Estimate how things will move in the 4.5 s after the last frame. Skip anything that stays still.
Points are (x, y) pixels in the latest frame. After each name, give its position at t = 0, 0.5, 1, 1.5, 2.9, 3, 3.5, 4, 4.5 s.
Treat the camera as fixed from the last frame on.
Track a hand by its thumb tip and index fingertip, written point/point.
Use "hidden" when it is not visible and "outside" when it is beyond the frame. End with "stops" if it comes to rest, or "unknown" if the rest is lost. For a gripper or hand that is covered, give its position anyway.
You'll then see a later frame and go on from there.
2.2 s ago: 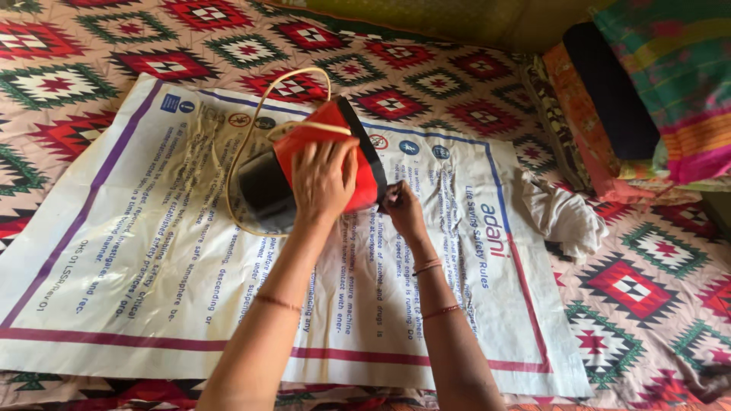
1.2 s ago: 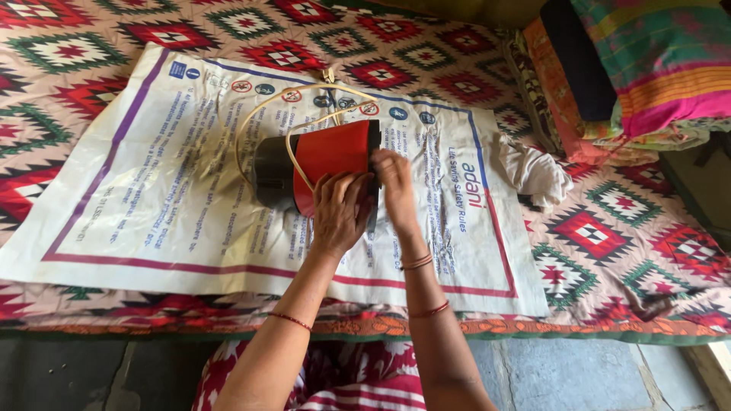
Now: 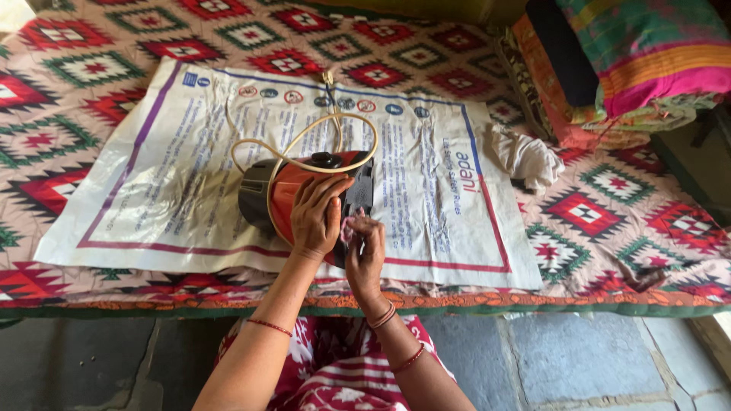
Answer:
small pink patterned rag: (353, 224) (358, 213) (359, 222) (374, 184) (379, 180) (378, 184) (369, 199) (366, 190) (385, 178)
left hand: (336, 194)/(349, 178) (337, 214)/(348, 196) (335, 216)/(346, 198) stops
right hand: (356, 233)/(352, 223) (360, 215)/(363, 206) (358, 230)/(362, 221) (375, 188)/(377, 180) (378, 180)/(377, 173) (377, 188)/(378, 180) (366, 204)/(369, 191) (363, 197)/(366, 186) (379, 169)/(380, 172)

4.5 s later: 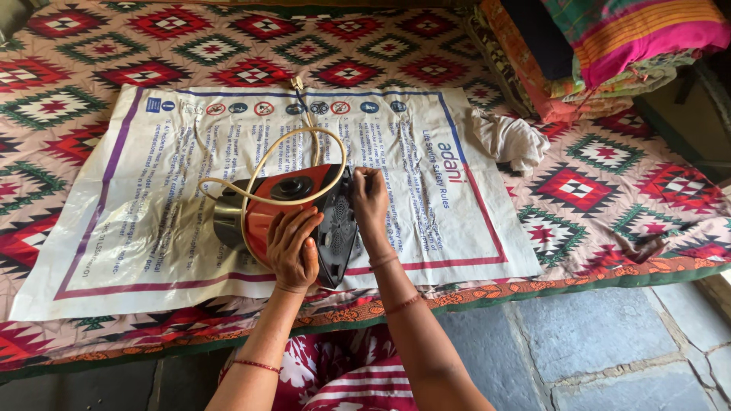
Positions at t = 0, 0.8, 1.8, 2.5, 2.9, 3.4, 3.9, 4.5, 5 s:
small pink patterned rag: (363, 179) (345, 191) hidden hidden hidden hidden hidden hidden (361, 233)
right hand: (355, 172)/(357, 174) (335, 191)/(346, 189) (330, 203)/(339, 208) (328, 224)/(344, 211) (328, 228)/(338, 229) (328, 248)/(339, 251) (321, 227)/(341, 231) (323, 253)/(338, 253) (357, 235)/(361, 230)

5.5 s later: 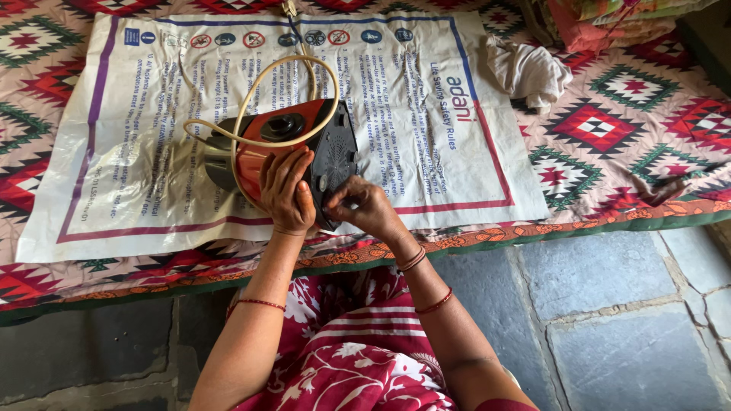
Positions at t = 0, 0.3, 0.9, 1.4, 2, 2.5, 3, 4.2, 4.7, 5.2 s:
small pink patterned rag: (346, 202) hidden hidden hidden (349, 203) (339, 226) (344, 235) (341, 191) (349, 196) (363, 177)
right hand: (331, 211)/(332, 204) (363, 197)/(358, 196) (331, 210)/(348, 200) (336, 226)/(353, 202) (346, 206)/(347, 195) (334, 229)/(335, 216) (337, 236)/(340, 229) (339, 203)/(336, 199) (348, 202)/(346, 200) (357, 175)/(358, 171)

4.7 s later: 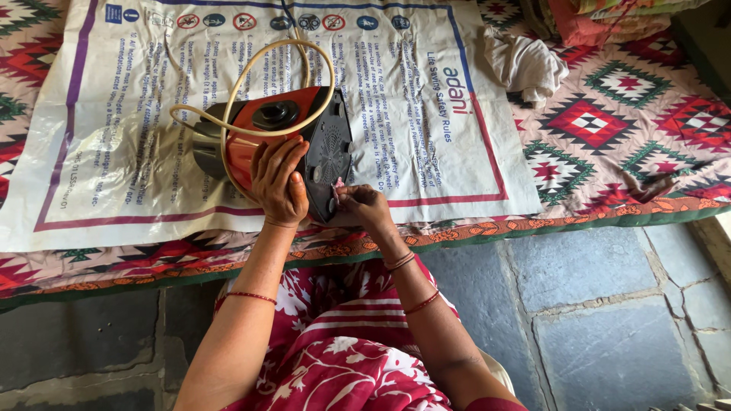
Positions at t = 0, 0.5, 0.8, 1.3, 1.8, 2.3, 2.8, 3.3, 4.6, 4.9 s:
red and black mixer grinder base with cord: (273, 147) (275, 146) (276, 145) (273, 144) (272, 143) (273, 156) (281, 150) (310, 143) (408, 151) (411, 149)
small pink patterned rag: (342, 188) (356, 169) (355, 160) (364, 144) (355, 127) hidden hidden hidden hidden hidden
left hand: (294, 169)/(305, 144) (295, 170)/(306, 143) (296, 169)/(308, 143) (297, 168)/(308, 144) (296, 168)/(307, 143) (227, 164)/(214, 140) (193, 139)/(204, 133) (228, 98)/(244, 119) (354, 102)/(360, 95) (367, 104)/(374, 95)
right hand: (340, 195)/(338, 192) (350, 166)/(351, 162) (354, 159)/(353, 156) (357, 144)/(366, 138) (349, 126)/(360, 122) (312, 100)/(299, 90) (263, 110)/(275, 107) (344, 98)/(339, 95) (477, 85)/(456, 83) (481, 82)/(450, 82)

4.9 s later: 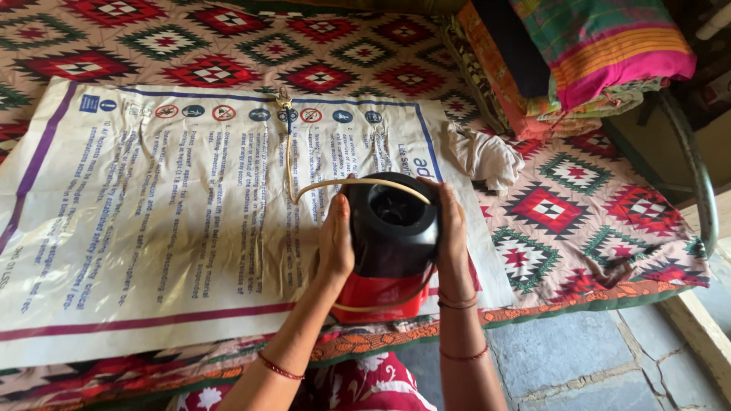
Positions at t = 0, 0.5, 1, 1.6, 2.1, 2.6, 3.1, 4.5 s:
red and black mixer grinder base with cord: (386, 244) (315, 195) (276, 230) (272, 236) (265, 244) (265, 244) (265, 244) (267, 235)
small pink patterned rag: hidden hidden hidden (340, 207) (358, 246) (404, 249) (510, 240) hidden
left hand: (339, 201)/(345, 185) (244, 143)/(265, 117) (212, 187)/(232, 160) (216, 204)/(231, 177) (366, 279)/(364, 277) (293, 266)/(305, 246) (359, 292)/(354, 273) (205, 188)/(229, 177)
right hand: (449, 183)/(419, 179) (389, 122)/(360, 115) (333, 165)/(315, 160) (324, 210)/(323, 183) (341, 234)/(341, 227) (371, 248)/(367, 241) (580, 242)/(551, 214) (339, 203)/(333, 183)

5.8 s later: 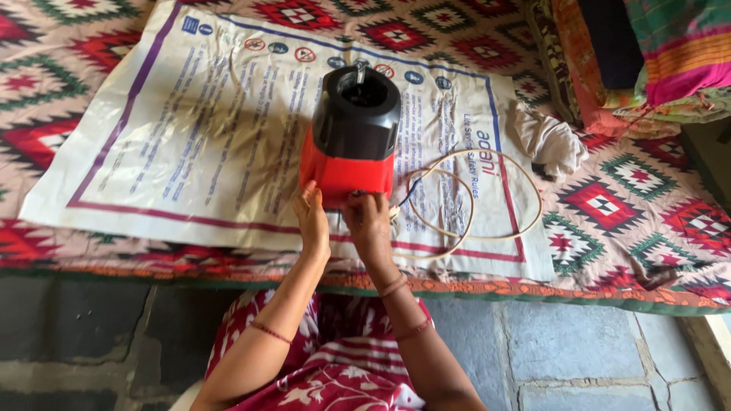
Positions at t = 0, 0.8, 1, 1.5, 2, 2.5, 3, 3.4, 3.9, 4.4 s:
red and black mixer grinder base with cord: (352, 137) (346, 156) stops
small pink patterned rag: (355, 199) (340, 226) (339, 227) (392, 253) hidden hidden hidden hidden (427, 220) (419, 209)
left hand: (313, 190)/(310, 182) (332, 218)/(330, 218) (326, 214)/(324, 213) (346, 242)/(362, 230) (351, 235)/(354, 223) (372, 245)/(376, 229) (358, 225)/(357, 221) (366, 232)/(368, 223) (348, 238)/(348, 226) (390, 234)/(384, 229)
right hand: (347, 207)/(355, 202) (352, 231)/(351, 214) (351, 237)/(351, 219) (389, 264)/(394, 256) (370, 246)/(355, 229) (429, 235)/(421, 230) (432, 212)/(430, 211) (395, 218)/(391, 210) (440, 218)/(433, 206) (430, 207)/(423, 200)

